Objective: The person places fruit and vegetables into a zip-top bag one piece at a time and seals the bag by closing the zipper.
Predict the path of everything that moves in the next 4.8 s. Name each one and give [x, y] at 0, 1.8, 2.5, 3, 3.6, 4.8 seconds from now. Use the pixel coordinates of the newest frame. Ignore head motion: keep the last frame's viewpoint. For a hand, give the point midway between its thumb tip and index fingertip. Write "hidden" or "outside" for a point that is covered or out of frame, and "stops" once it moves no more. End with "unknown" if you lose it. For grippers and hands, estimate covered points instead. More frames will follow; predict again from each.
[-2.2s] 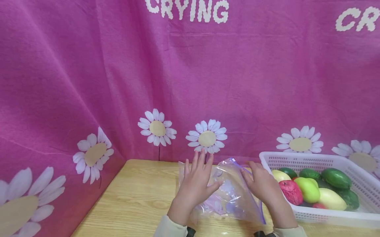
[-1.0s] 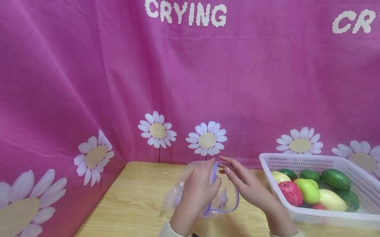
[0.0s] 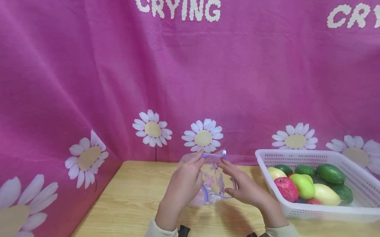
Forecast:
red pomegranate: [286, 189] [283, 185] [251, 159] [232, 178] hidden [189, 202]
left hand: [205, 162] [210, 168] [214, 167] [212, 167] stops
right hand: [221, 173] [278, 182] [249, 157] [228, 175] [229, 172] [284, 167]

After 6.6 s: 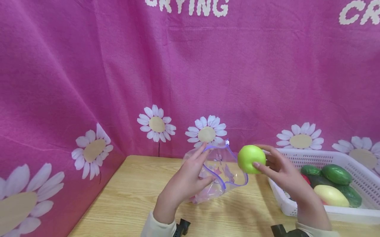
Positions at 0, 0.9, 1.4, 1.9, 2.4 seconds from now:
light green pear: [252, 159] [224, 171] [228, 174] [229, 172] [204, 182]
left hand: [214, 161] [214, 160] [213, 159] [210, 154] [208, 152]
right hand: [253, 155] [230, 166] stops

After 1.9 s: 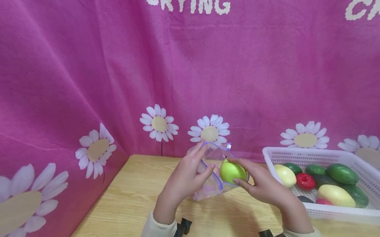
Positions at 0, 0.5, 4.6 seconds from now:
light green pear: [233, 172] [208, 182] [207, 181]
black avocado: [306, 199] [306, 199] [294, 180]
left hand: [213, 154] [210, 152] [206, 148]
right hand: [231, 168] [232, 168] [291, 173]

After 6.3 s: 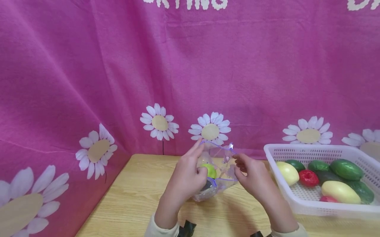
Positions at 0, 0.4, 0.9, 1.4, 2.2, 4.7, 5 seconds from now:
clear zip-top bag with purple zipper: [215, 172] [211, 170] [209, 172] [211, 173] [206, 176] stops
black avocado: [205, 186] [201, 186] [202, 188] [199, 192] [195, 195] stops
pale yellow mango: [287, 173] [287, 173] [287, 173] [287, 173] [287, 173] hidden [285, 150]
right hand: [234, 161] [231, 161] [221, 162] [229, 160] [225, 167] unknown

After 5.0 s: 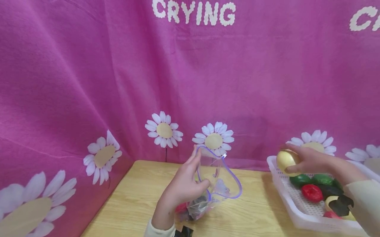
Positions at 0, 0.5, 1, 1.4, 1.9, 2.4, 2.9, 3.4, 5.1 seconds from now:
clear zip-top bag with purple zipper: [210, 184] [209, 186] [204, 187] [203, 187] [204, 184] [202, 183] [203, 183] [210, 181] [207, 188]
red pomegranate: [182, 209] [181, 210] [181, 209] [181, 210] [182, 207] [182, 207] [187, 210] [205, 209] [198, 216]
light green pear: hidden hidden hidden [198, 179] [197, 174] [202, 174] [206, 173] [210, 173] [204, 181]
black avocado: [197, 207] [197, 206] [196, 206] [197, 205] [197, 206] [197, 203] [203, 203] [217, 198] [212, 203]
pale yellow mango: [289, 163] [230, 169] [220, 177] [219, 176] [204, 186] [203, 182] [205, 184] [203, 189] [197, 194]
left hand: [206, 161] [206, 162] [206, 163] [204, 162] [199, 159] [196, 157] [198, 156] [195, 157] [194, 155]
right hand: [278, 158] [227, 166] [217, 173] [216, 173] [218, 167] [228, 164] [222, 161] [229, 152] unknown

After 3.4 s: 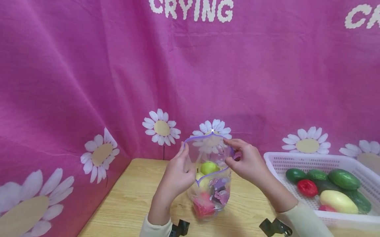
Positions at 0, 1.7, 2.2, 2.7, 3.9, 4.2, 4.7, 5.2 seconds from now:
clear zip-top bag with purple zipper: [209, 178] [206, 184] [208, 183] [210, 182] [209, 186] [209, 186] [209, 184] [207, 184]
red pomegranate: [204, 205] [197, 212] stops
light green pear: [209, 169] [203, 178] [203, 178] [203, 177] [205, 181] [205, 181] [204, 181] [202, 176]
black avocado: [216, 194] [211, 199] [213, 200] [212, 202] stops
pale yellow mango: [202, 185] [195, 190] [194, 190] [193, 191] stops
pale yellow mango: [338, 202] hidden hidden hidden [219, 171] [222, 171] [211, 180] [207, 180]

